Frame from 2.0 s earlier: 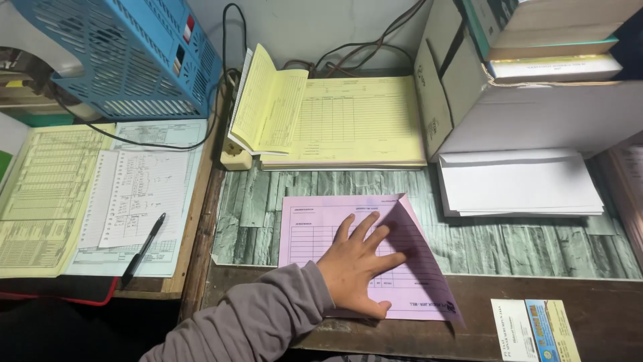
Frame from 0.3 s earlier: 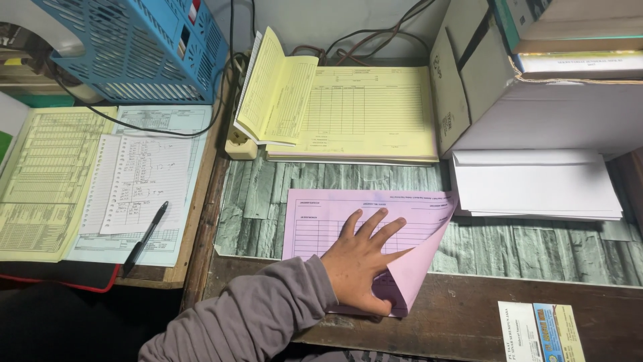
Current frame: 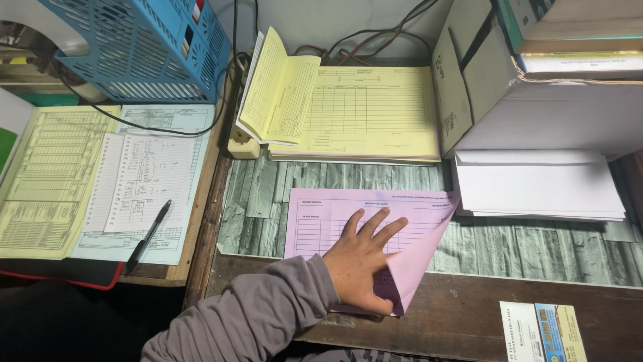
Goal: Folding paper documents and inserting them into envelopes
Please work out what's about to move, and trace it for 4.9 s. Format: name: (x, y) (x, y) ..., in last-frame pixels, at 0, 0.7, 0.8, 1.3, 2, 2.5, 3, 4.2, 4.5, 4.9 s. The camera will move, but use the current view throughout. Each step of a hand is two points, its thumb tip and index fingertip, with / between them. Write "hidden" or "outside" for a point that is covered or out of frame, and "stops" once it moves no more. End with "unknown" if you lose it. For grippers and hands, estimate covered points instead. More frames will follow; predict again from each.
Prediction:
pink printed paper form: (372, 250) (370, 255) (370, 253) (378, 254) (376, 245) (367, 243) (365, 245) (369, 244) (368, 242) (359, 236)
left hand: (393, 313)/(414, 255) (389, 316)/(393, 261) (394, 319)/(410, 251) (382, 297)/(393, 236) (371, 269)/(374, 209) (363, 271)/(359, 208) (343, 278)/(309, 200) (388, 281)/(382, 204) (352, 274)/(337, 190) (319, 260)/(317, 181)

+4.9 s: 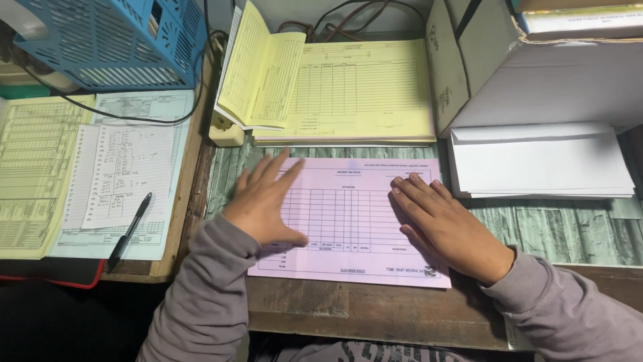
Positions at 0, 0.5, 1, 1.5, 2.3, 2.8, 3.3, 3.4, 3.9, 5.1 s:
pink printed paper form: (351, 219) (348, 212) (340, 209) (339, 221) (337, 214) (357, 221) (384, 194) (378, 206) (365, 231) (349, 233)
left hand: (309, 246)/(305, 163) (360, 261)/(359, 185) (357, 267)/(363, 197) (363, 285)/(380, 224) (351, 264)/(364, 243) (354, 285)/(385, 231) (257, 199)/(230, 141) (267, 171)/(229, 103) (357, 244)/(361, 194) (388, 269)/(379, 198)
right hand: (407, 229)/(390, 192) (389, 279)/(386, 202) (412, 262)/(390, 225) (425, 266)/(391, 224) (433, 229)/(393, 219) (404, 235)/(404, 198) (488, 206)/(487, 183) (469, 214)/(468, 185) (434, 234)/(445, 190) (398, 268)/(390, 204)

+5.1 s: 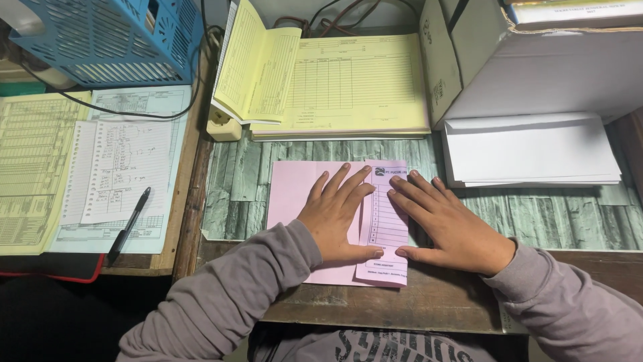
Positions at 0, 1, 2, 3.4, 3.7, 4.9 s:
pink printed paper form: (347, 223) (353, 214) (357, 214) (340, 220) stops
left hand: (385, 257)/(375, 188) (350, 211)/(357, 174) (386, 261)/(414, 250) (382, 258)/(376, 183) (381, 258)/(375, 180) (379, 255)/(375, 176)
right hand: (395, 256)/(386, 194) (417, 255)/(410, 202) (447, 220)/(444, 211) (384, 240)/(388, 180) (403, 330)/(398, 261) (377, 216)/(396, 156)

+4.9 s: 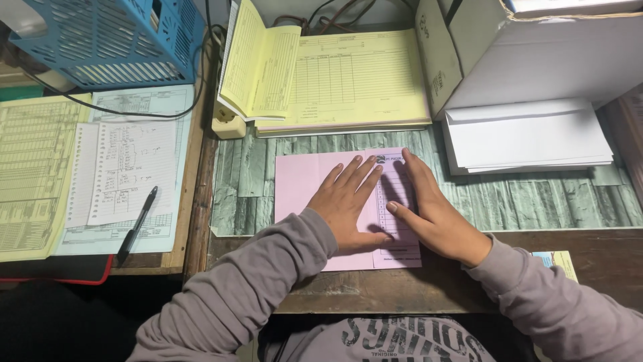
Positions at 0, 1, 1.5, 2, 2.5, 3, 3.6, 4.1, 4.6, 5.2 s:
pink printed paper form: (348, 209) (370, 231) (380, 227) (361, 206) (355, 205) (356, 205) (355, 207) (357, 202) (374, 169) (360, 200)
left hand: (390, 244)/(382, 168) (190, 159)/(243, 117) (377, 237)/(380, 196) (358, 226)/(356, 206) (361, 201)/(359, 154) (376, 255)/(364, 163) (376, 256)/(361, 162) (377, 252)/(363, 152) (371, 190)/(328, 115) (334, 175)/(311, 141)
right hand: (388, 204)/(403, 146) (425, 228)/(436, 221) (433, 206)/(425, 201) (404, 223)/(386, 181) (387, 236)/(369, 200) (372, 220)/(380, 167) (373, 241)/(385, 185) (382, 202)/(398, 136) (407, 184)/(405, 168) (411, 201)/(386, 194)

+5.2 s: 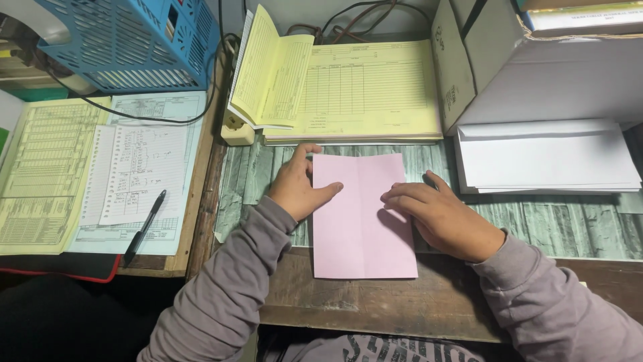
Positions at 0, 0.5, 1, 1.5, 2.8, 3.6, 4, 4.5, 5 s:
pink printed paper form: (363, 214) (363, 212) (390, 210) (383, 222) (385, 218) (385, 270) (385, 270) (387, 218) (423, 225)
white envelope: (548, 155) (548, 155) (548, 155) (548, 155) (536, 160) (380, 185) (365, 194) (337, 195) (335, 200)
left hand: (339, 186)/(317, 151) (334, 187)/(322, 190) (372, 218)/(377, 194) (373, 266)/(379, 184) (389, 257)/(400, 200) (366, 182)/(371, 180) (343, 169)/(321, 134) (350, 185)/(311, 125) (353, 209)/(314, 130)
right hand: (416, 218)/(390, 209) (383, 244)/(381, 195) (387, 247)/(386, 195) (386, 235)/(383, 178) (533, 130)/(537, 124) (428, 182)/(434, 170) (415, 192)/(408, 179) (393, 227)/(391, 208) (423, 229)/(392, 203)

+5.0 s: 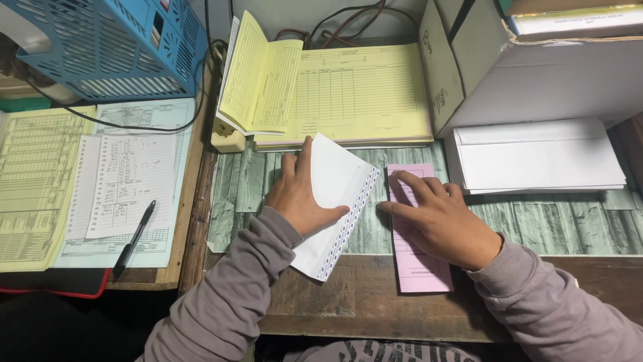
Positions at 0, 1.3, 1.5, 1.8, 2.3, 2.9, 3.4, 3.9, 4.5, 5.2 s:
pink printed paper form: (418, 227) (366, 193) (370, 199) (370, 215) (392, 200) (382, 199) (424, 160) (412, 190) (408, 189) (405, 177)
white envelope: (330, 205) (311, 187) (311, 187) (311, 187) (311, 187) (311, 187) (311, 187) (322, 200) (318, 201) (332, 203)
left hand: (348, 213)/(307, 135) (367, 205)/(376, 187) (384, 239)/(377, 189) (372, 227)/(363, 210) (353, 190)/(358, 163) (323, 164)/(315, 144) (355, 186)/(346, 176) (351, 225)/(341, 197) (349, 217)/(350, 205) (362, 242)/(356, 246)
right hand: (417, 231)/(386, 206) (426, 196)/(423, 188) (412, 203)/(412, 184) (417, 194)/(451, 181) (402, 199)/(400, 177) (418, 221)/(411, 200) (436, 173)/(434, 163) (425, 182)/(437, 154) (419, 185)/(433, 159) (420, 195)/(429, 155)

